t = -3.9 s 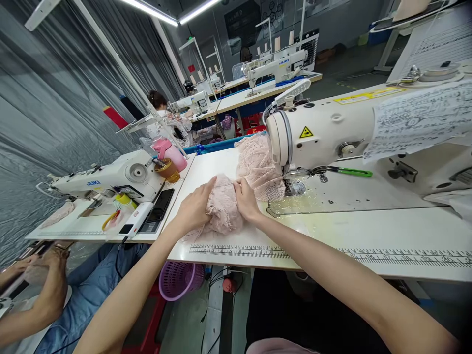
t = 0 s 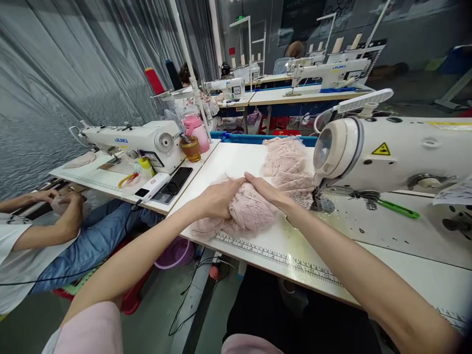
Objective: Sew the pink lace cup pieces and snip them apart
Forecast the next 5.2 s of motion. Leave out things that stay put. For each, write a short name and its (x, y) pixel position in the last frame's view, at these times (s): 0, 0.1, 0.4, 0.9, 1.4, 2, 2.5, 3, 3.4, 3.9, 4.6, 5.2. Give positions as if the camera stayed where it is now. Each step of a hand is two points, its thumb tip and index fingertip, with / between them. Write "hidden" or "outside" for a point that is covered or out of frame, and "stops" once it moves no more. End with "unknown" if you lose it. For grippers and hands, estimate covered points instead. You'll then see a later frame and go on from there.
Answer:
stack of pink lace cup pieces: (242, 208) (243, 208) (236, 199) (234, 193) (233, 192) (232, 191) (240, 190) (240, 200) (242, 203) (238, 204) (230, 203) (232, 204)
left hand: (234, 212)/(248, 179) (233, 211)/(247, 180) (231, 199)/(241, 182) (233, 188)/(230, 190) (235, 187)/(231, 188) (234, 186)/(232, 187) (222, 201)/(230, 182) (216, 212)/(236, 202) (225, 226)/(241, 206) (213, 221)/(225, 218) (199, 202)/(212, 197) (229, 211)/(222, 186)
right hand: (244, 173)/(243, 182) (244, 170)/(244, 180) (260, 166)/(256, 164) (231, 210)/(214, 204) (206, 219)/(206, 218) (232, 218)/(223, 219) unknown

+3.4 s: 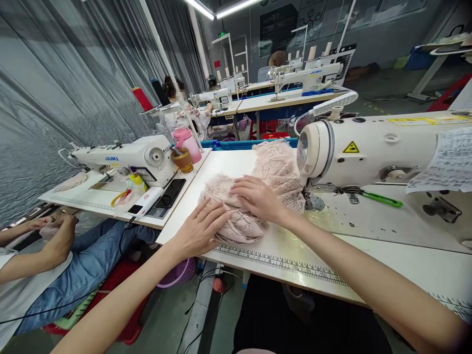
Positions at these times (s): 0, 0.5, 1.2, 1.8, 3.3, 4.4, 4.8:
stack of pink lace cup pieces: (235, 209) (231, 211) (224, 210) (226, 211) (222, 214) (220, 192) (215, 194)
left hand: (219, 235)/(232, 213) (207, 231)/(218, 227) (192, 213)/(204, 207) (222, 220)/(213, 195) (221, 214)/(211, 190) (215, 211)/(209, 183) (232, 184)/(234, 184)
right hand: (239, 196)/(230, 194) (233, 190)/(226, 183) (218, 213)/(210, 201) (219, 198)/(213, 186) (210, 194)/(208, 182) (246, 210)/(242, 192) (311, 244)/(295, 224)

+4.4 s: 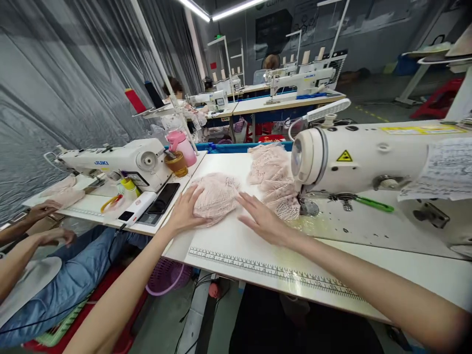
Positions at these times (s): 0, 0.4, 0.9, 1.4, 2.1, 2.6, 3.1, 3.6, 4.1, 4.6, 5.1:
single pink lace cup piece: hidden (215, 194) (197, 180) (230, 205) (301, 260) (310, 261) (294, 239) (292, 236) (293, 234) (294, 233) (293, 223)
left hand: (209, 217)/(203, 188) (226, 190)/(228, 190) (204, 166)/(202, 169) unknown
right hand: (240, 217)/(236, 198) (305, 253)/(290, 231) (311, 249)/(292, 232) (310, 250)/(292, 235) (356, 228)/(343, 222) (330, 222)/(316, 229) (326, 221)/(303, 213) (324, 221)/(304, 211) (325, 220)/(304, 210) (325, 220)/(304, 208) (328, 232)/(317, 235)

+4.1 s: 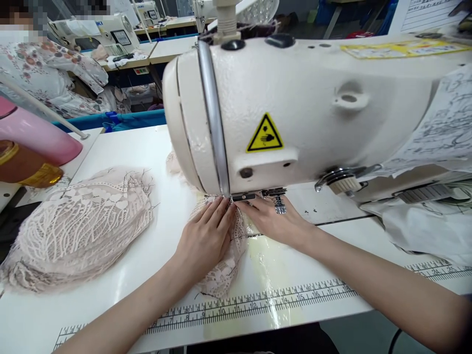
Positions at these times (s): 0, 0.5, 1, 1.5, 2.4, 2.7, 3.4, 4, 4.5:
single pink lace cup piece: (221, 246) (221, 244) (217, 234) (218, 237) (223, 223) (221, 224) (221, 223) stops
left hand: (230, 226)/(236, 205) (229, 225)/(235, 205) (241, 319)/(230, 290) (218, 300)/(222, 287) (229, 236)/(236, 241) (227, 236)/(235, 233) (227, 237)/(231, 226) (234, 238)/(239, 211) (231, 236)/(240, 225)
right hand: (257, 211)/(234, 202) (257, 212)/(233, 202) (259, 230)/(248, 239) (256, 239)/(258, 244) (249, 239)/(237, 228) (249, 233)/(243, 235) (245, 233)/(240, 233) (250, 224)/(241, 222) (248, 225)/(239, 224)

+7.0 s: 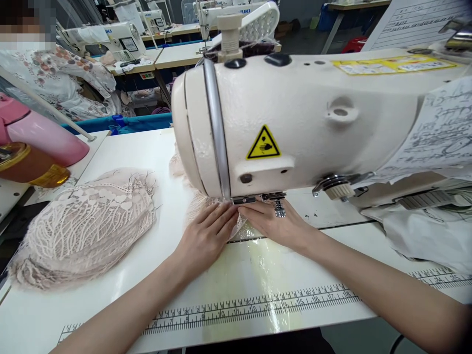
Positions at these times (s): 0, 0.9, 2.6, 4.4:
left hand: (230, 229)/(240, 214) (219, 227)/(233, 213) (231, 227)/(240, 215) (224, 225)/(237, 210)
right hand: (254, 211)/(241, 211) (242, 224)/(231, 226) unknown

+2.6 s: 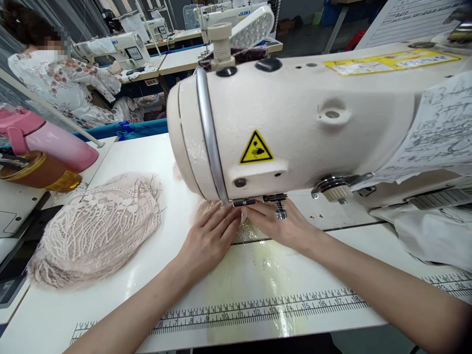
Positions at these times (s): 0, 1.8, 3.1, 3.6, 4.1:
left hand: (233, 228)/(242, 216) (226, 227)/(239, 211) (231, 224)/(238, 208) (231, 227)/(241, 214) (232, 227)/(241, 212)

